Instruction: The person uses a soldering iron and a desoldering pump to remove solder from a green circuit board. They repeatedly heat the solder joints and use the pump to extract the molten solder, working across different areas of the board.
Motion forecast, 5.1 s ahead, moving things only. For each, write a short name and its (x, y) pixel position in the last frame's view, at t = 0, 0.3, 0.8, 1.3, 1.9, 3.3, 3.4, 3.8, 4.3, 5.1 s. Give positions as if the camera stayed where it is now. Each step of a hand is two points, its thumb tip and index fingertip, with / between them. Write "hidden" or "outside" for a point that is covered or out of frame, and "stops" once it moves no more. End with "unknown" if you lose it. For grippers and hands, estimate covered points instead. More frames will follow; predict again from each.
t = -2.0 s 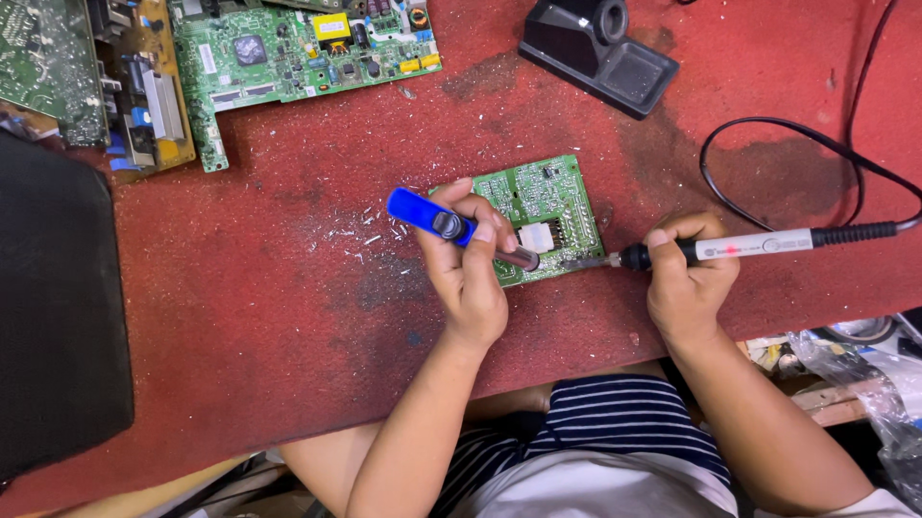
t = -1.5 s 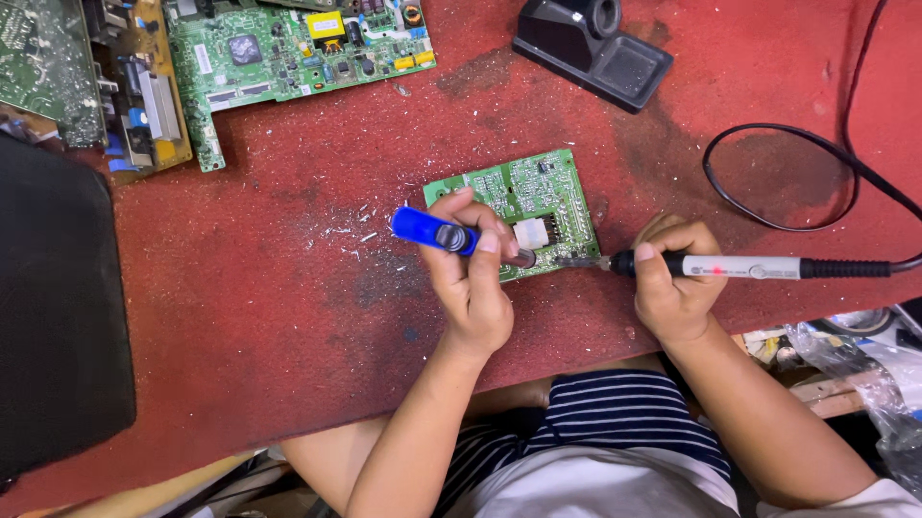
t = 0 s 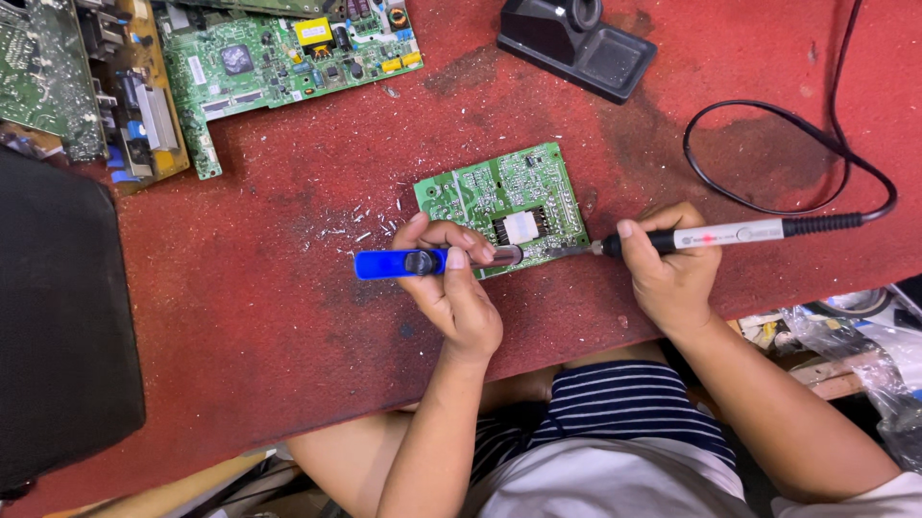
soldering iron: (694, 237) (696, 234) (693, 236) (692, 237) (706, 292) (687, 314) (687, 314) (684, 313) (686, 306) (691, 295)
left hand: (453, 252)/(420, 218) (453, 251)/(420, 217) (454, 253)/(420, 219) (451, 256)/(416, 222) (447, 260)/(410, 229) (462, 260)/(432, 227) (462, 257)/(431, 222) (465, 253)/(436, 215) (465, 245)/(435, 207) (458, 250)/(425, 211)
right hand: (636, 222)/(652, 233) (644, 215)/(655, 229) (635, 216)/(645, 233) (629, 216)/(641, 235) (639, 273)/(657, 263) (619, 285)/(636, 277) (618, 284)/(637, 280) (612, 282)/(634, 279) (612, 276)/(635, 273) (628, 270)/(644, 266)

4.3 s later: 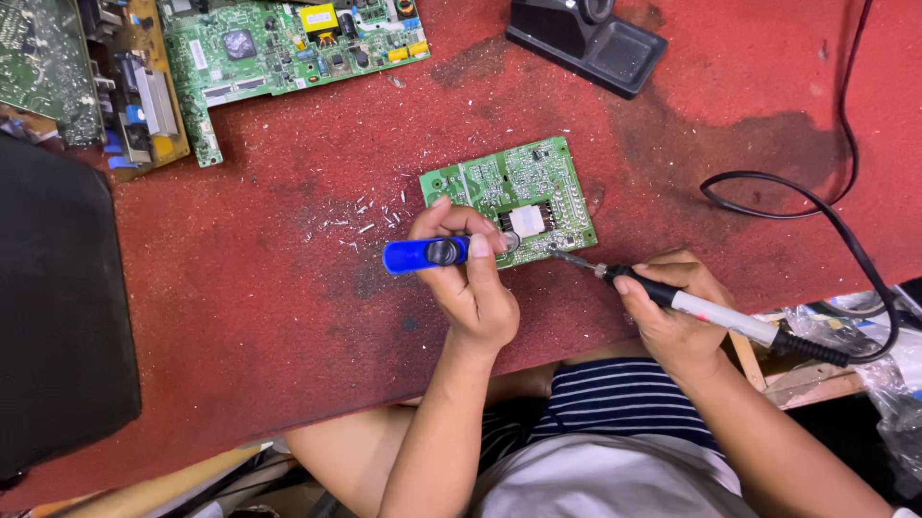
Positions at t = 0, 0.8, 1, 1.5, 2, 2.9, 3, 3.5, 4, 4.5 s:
blue and silver desoldering pump: (457, 250) (449, 256) (451, 256) (451, 258) (435, 268) (447, 265) stops
soldering iron: (693, 305) (698, 294) (698, 296) (699, 292) (700, 292) (704, 284) (704, 283) (706, 279) stops
left hand: (475, 239)/(445, 199) (467, 244)/(435, 204) (469, 246)/(437, 206) (468, 247)/(437, 208) (451, 258)/(414, 223) (467, 254)/(434, 213) stops
right hand: (619, 274)/(642, 271) (635, 267)/(650, 264) (638, 267)/(650, 268) (643, 259)/(649, 272) (641, 260)/(650, 270) (643, 260)/(651, 262) (641, 260)/(651, 262) (636, 260)/(652, 253) stops

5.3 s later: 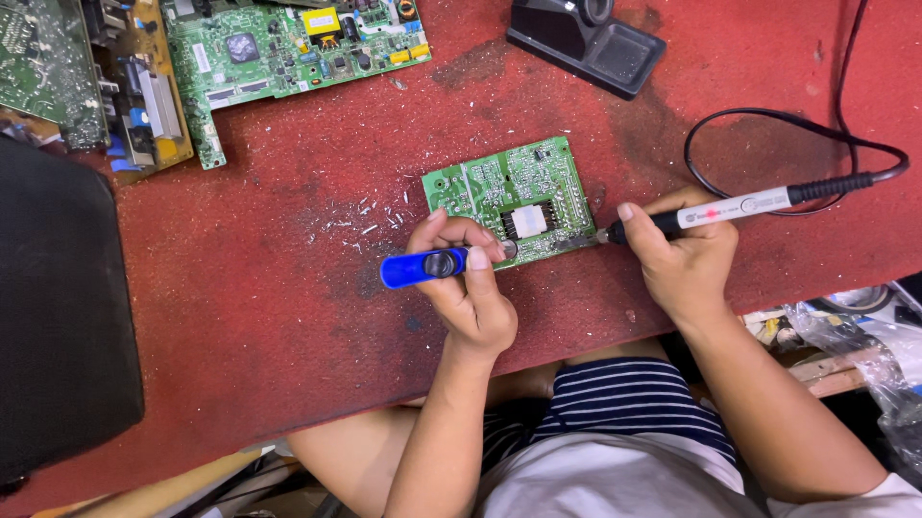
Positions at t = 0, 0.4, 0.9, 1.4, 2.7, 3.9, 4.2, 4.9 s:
blue and silver desoldering pump: (452, 263) (453, 263) (463, 263) (452, 257) (492, 244) (274, 274) (270, 261) (326, 251)
soldering iron: (699, 216) (705, 227) (703, 247) (703, 258) (724, 253) (738, 220) (744, 218) (737, 219)
left hand: (472, 253)/(440, 211) (472, 252)/(440, 213) (484, 253)/(455, 213) (468, 250)/(438, 209) (512, 238)/(491, 196) (231, 265)/(206, 240) (247, 250)/(235, 226) (256, 251)/(263, 220)
right hand: (626, 209)/(639, 217) (636, 214)/(648, 227) (630, 219)/(645, 241) (631, 227)/(646, 248) (660, 215)/(671, 239) (685, 196)/(695, 206) (698, 194)/(698, 205) (690, 195)/(694, 201)

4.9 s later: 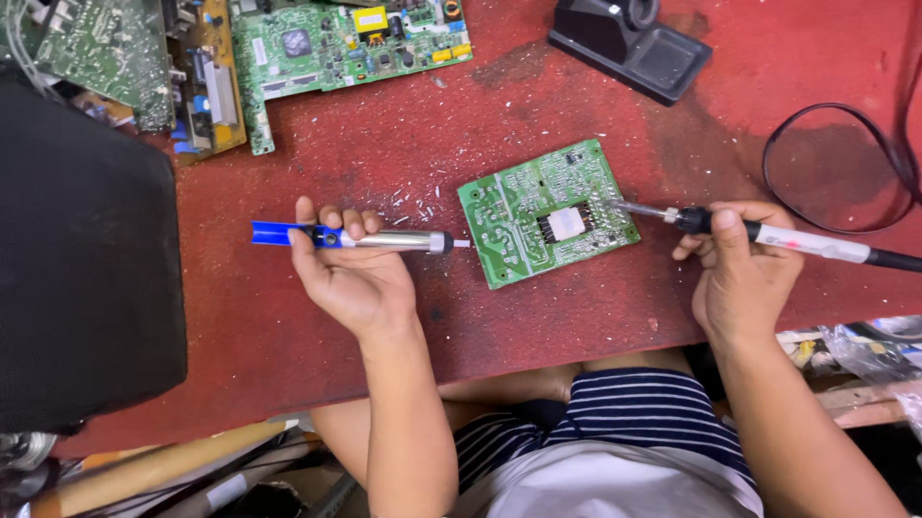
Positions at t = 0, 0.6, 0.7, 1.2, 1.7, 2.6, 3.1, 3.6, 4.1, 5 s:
blue and silver desoldering pump: (360, 239) (503, 189) (506, 190) (513, 195) (520, 194) (525, 195) (528, 196) (533, 196) (538, 197) (383, 222)
soldering iron: (772, 236) (794, 232) (789, 236) (781, 237) (776, 248) (766, 233) (766, 234) (769, 236) (773, 236) (802, 223)
left hand: (297, 234)/(306, 206) (506, 170)/(453, 140) (505, 170)/(461, 140) (518, 178)/(478, 146) (529, 178)/(490, 141) (536, 180)/(496, 143) (539, 182)/(501, 144) (544, 182)/(508, 144) (550, 185)/(514, 144) (329, 219)/(404, 223)
right hand: (724, 208)/(729, 214) (733, 212)/(741, 218) (727, 217)/(733, 222) (718, 219)/(728, 222) (706, 229)/(720, 230) (694, 215)/(712, 219) (694, 216)/(713, 223) (700, 221)/(718, 225) (699, 222)/(718, 225) (731, 204)/(744, 212)

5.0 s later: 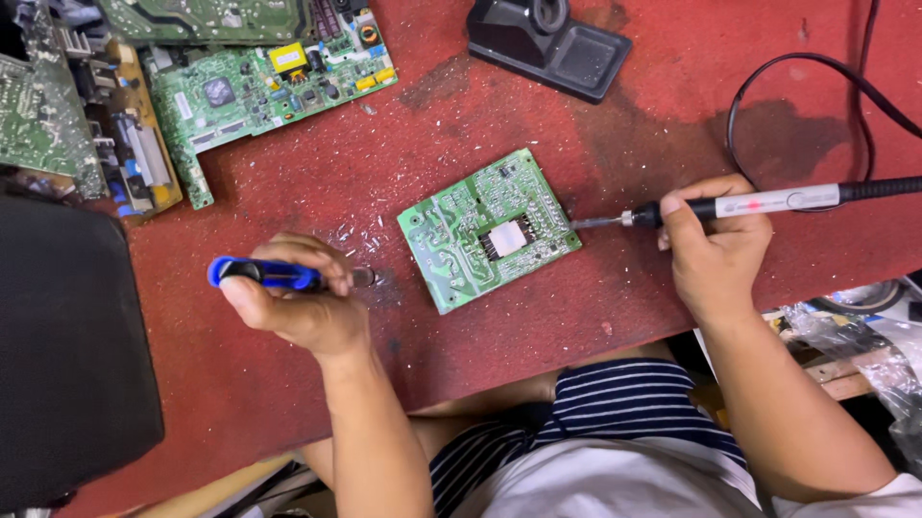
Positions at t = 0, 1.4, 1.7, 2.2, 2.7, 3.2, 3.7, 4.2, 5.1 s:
blue and silver desoldering pump: (295, 276) (434, 218) (438, 216) (438, 215) (414, 227) (429, 220) (410, 217) (424, 235) (441, 224)
soldering iron: (739, 206) (716, 208) (716, 209) (714, 210) (715, 205) (711, 209) stops
left hand: (231, 287)/(323, 271) (426, 197)/(398, 177) (432, 197)/(405, 175) (435, 198)/(399, 177) (361, 201)/(362, 175) (416, 198)/(364, 172) (394, 196)/(342, 172) (379, 199)/(378, 163) (441, 204)/(376, 186)
right hand: (669, 195)/(682, 201) (649, 203)/(659, 206) (649, 203)/(659, 207) (646, 203)/(657, 210) (646, 200)/(655, 210) (644, 203)/(651, 206) (642, 207)/(650, 210) stops

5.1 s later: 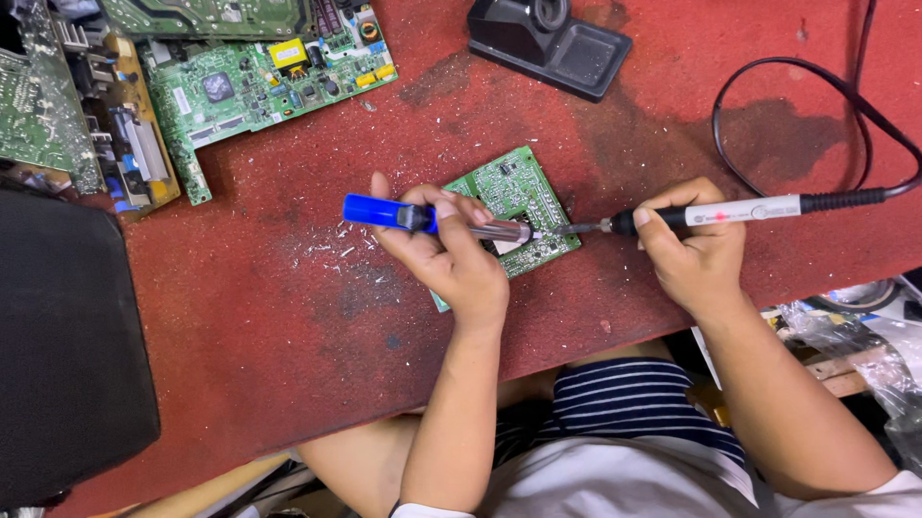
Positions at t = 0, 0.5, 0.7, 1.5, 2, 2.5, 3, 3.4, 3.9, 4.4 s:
blue and silver desoldering pump: (441, 222) (449, 223) (451, 224) (456, 228) (448, 220) (447, 222) (451, 223) (456, 221) (456, 222) (471, 221)
soldering iron: (709, 214) (731, 255) (708, 296) (688, 293) (689, 293) (689, 292) (692, 289) (697, 285) (701, 281) (709, 277)
left hand: (441, 202)/(376, 184) (459, 211)/(397, 186) (464, 212)/(406, 187) (474, 214)/(412, 191) (464, 205)/(400, 181) (461, 208)/(397, 188) (466, 210)/(402, 188) (471, 209)/(407, 185) (471, 210)/(408, 187) (489, 210)/(427, 183)
right hand: (642, 210)/(651, 210) (660, 232)/(674, 228) (638, 268)/(654, 257) (622, 267)/(638, 258) (621, 267)/(639, 257) (622, 264)/(641, 259) (625, 265)/(644, 258) (630, 261)/(648, 254) (635, 257)/(652, 252) (644, 253)/(660, 251)

